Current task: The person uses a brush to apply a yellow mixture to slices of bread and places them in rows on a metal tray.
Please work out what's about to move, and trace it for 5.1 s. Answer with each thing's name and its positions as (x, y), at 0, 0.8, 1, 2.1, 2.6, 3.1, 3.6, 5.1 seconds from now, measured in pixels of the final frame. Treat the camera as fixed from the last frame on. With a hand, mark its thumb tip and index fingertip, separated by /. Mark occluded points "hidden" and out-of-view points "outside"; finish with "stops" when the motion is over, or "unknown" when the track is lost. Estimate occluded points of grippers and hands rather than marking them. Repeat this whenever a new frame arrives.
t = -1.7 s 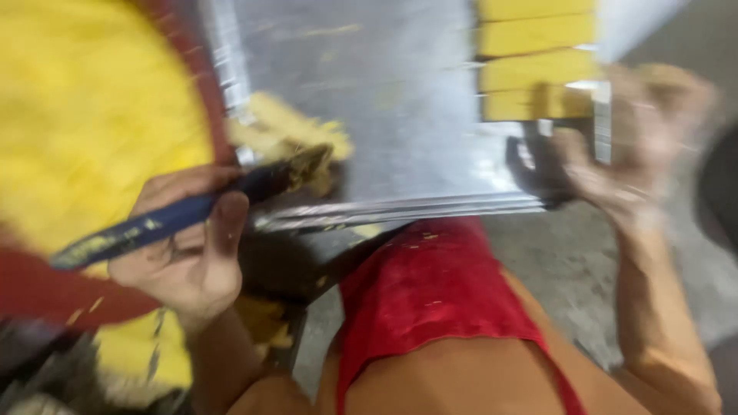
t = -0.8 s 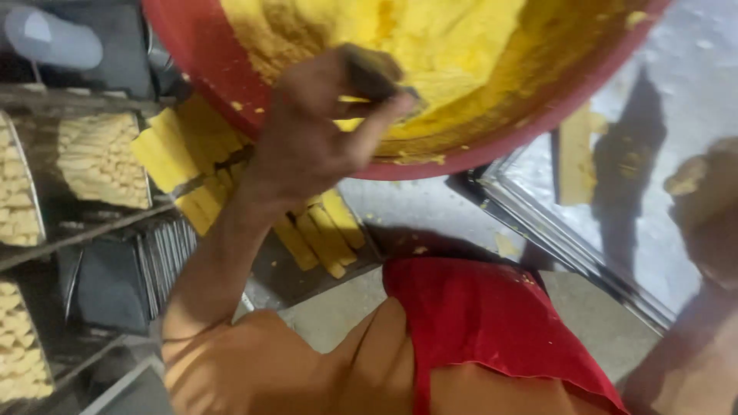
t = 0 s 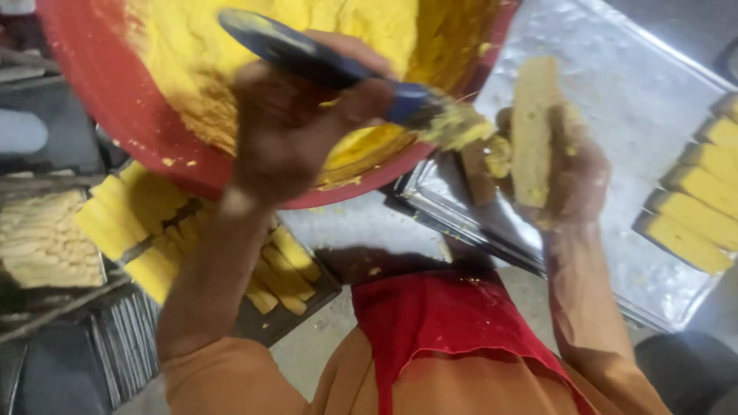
blue-handled brush: (363, 83) (592, 201) (569, 196) (314, 135) (540, 73) (612, 169) (586, 235) (408, 101)
bread slice with pointed end: (534, 133) (672, 88) (661, 96) hidden (625, 150) (639, 134) (643, 123) (723, 254)
left hand: (385, 94)/(384, 79) (625, 214)/(652, 210) (598, 203)/(619, 191) (323, 148)/(307, 147) (559, 103)/(577, 81) (643, 167)/(656, 160) (620, 139)/(636, 131) (389, 90)/(376, 78)
right hand: (571, 122)/(530, 106) (663, 94)/(630, 62) (666, 86)/(619, 58) unknown

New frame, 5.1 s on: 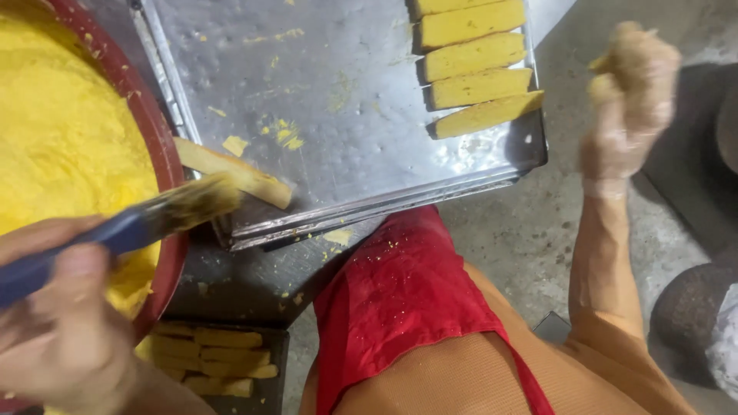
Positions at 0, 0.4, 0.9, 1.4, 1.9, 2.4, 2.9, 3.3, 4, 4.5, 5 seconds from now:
blue-handled brush: (115, 234) outside outside (115, 278) (24, 245) (171, 109) (155, 146) (247, 282) (54, 257) (52, 293) (224, 144)
long bread slice: (236, 173) (236, 173) (263, 140) (255, 150) (246, 160) (279, 98) (236, 87) (243, 88) (323, 103) (278, 134) (312, 90)
left hand: (68, 258)/(61, 251) outside outside (136, 277)/(125, 281) (64, 248)/(45, 234) (212, 106)/(184, 86) (166, 148)/(162, 129) (283, 264)/(255, 256) (94, 265)/(80, 272) (31, 284)/(35, 272) (250, 146)/(250, 135)
right hand: (589, 82)/(601, 49) (328, 135)/(325, 91) (309, 102)/(287, 100) unknown

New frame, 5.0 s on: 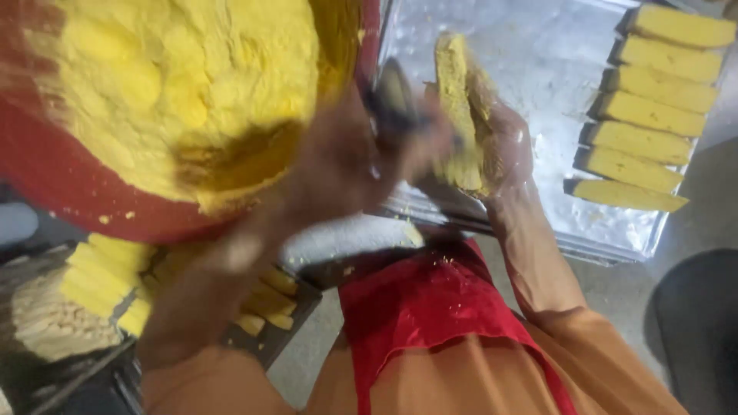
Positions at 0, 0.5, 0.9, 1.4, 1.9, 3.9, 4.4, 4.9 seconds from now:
blue-handled brush: (415, 118) (464, 147) (371, 45) (396, 112) (367, 127) hidden hidden (234, 162)
long bread slice: (458, 110) (491, 110) (513, 181) (492, 207) stops
bunch of plain bread slices: hidden hidden hidden hidden hidden (642, 109) (643, 121) (652, 136)
left hand: (434, 128)/(441, 119) (481, 150)/(489, 144) (385, 52)/(378, 39) (413, 112)/(407, 97) (395, 134)/(385, 121) unknown
right hand: (487, 94)/(455, 73) (533, 94)/(493, 81) (528, 218)/(536, 152) (604, 235)/(646, 188) (602, 240)/(660, 193) (653, 134)/(671, 100) (652, 144)/(680, 110) (652, 160)/(691, 123)

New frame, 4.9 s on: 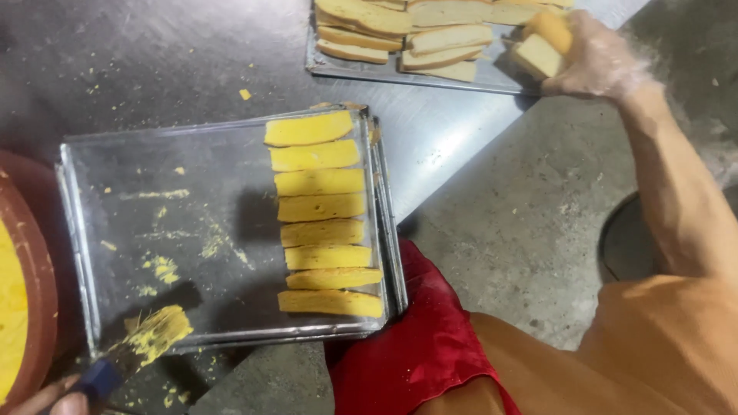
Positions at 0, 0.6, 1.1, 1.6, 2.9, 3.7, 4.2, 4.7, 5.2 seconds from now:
blue-handled brush: (110, 371) (118, 384) (142, 362) (168, 339) outside outside outside outside outside
bunch of plain bread slices: (544, 44) (554, 23) (183, 190) (183, 190) (183, 190) (201, 201) (187, 261) stops
bread slice: hidden hidden hidden hidden hidden hidden (127, 214) (172, 151) (144, 204)
left hand: (83, 371)/(81, 374) (99, 390)/(94, 385) unknown
right hand: (544, 87)/(566, 21) (516, 89)/(542, 9) (208, 249)/(99, 158) outside (389, 100)/(370, 49) (219, 240)/(190, 181) (189, 247)/(165, 214) (187, 157)/(194, 143) unknown

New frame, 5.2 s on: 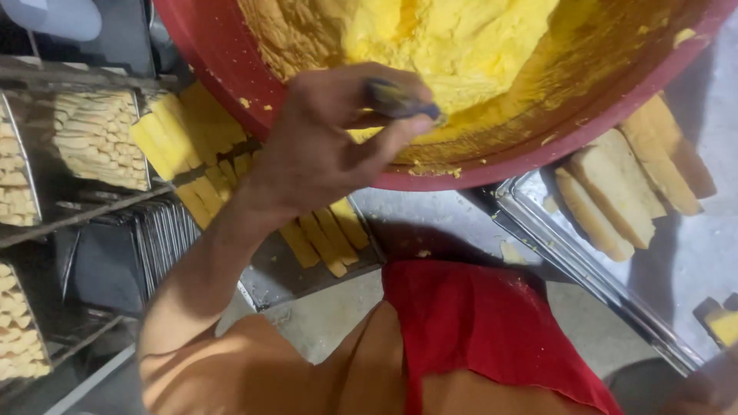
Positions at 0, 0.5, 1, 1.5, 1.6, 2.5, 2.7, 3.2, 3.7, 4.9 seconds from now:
blue-handled brush: (404, 104) (376, 56) (699, 268) outside outside (654, 135) (577, 310) (470, 46) (448, 43) (654, 183)
bread slice: (736, 105) (735, 142) (705, 87) outside outside (643, 90) (649, 89) outside hidden (680, 100)
left hand: (422, 123)/(423, 110) (385, 50)/(386, 42) outside outside outside (693, 154)/(702, 147) (639, 269)/(645, 263) (468, 72)/(459, 58) (462, 21)/(457, 14) (699, 146)/outside

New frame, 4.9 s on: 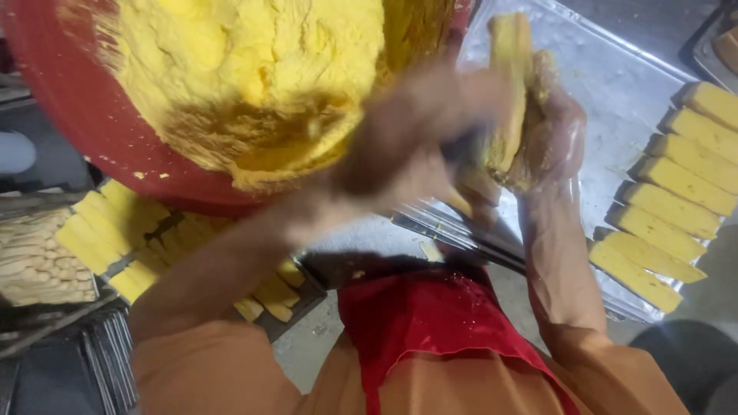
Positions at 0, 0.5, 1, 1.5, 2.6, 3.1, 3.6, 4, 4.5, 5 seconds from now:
blue-handled brush: (467, 144) (338, 79) (328, 77) (673, 16) (345, 53) (267, 108) (271, 112) (542, 78) (638, 188) (626, 56)
bread slice: (509, 92) (588, 144) (506, 118) (628, 153) outside stops
bread slice: hidden hidden hidden (644, 127) (644, 127) (621, 125) (600, 123) (585, 121) (737, 80) (674, 94)
left hand: (483, 114)/(503, 111) (332, 110)/(318, 101) (373, 110)/(365, 86) (672, 47)/(672, 45) (342, 49)/(332, 31) (290, 125)/(272, 128) (265, 86)/(264, 82) (563, 106)/(572, 77) (665, 178)/(696, 160) (639, 95)/(645, 86)
right hand: (545, 67)/(501, 54) (588, 103)/(550, 91) (594, 88)/(518, 73) (719, 143)/(622, 106) (563, 149)/(572, 109) (536, 140)/(541, 133) unknown

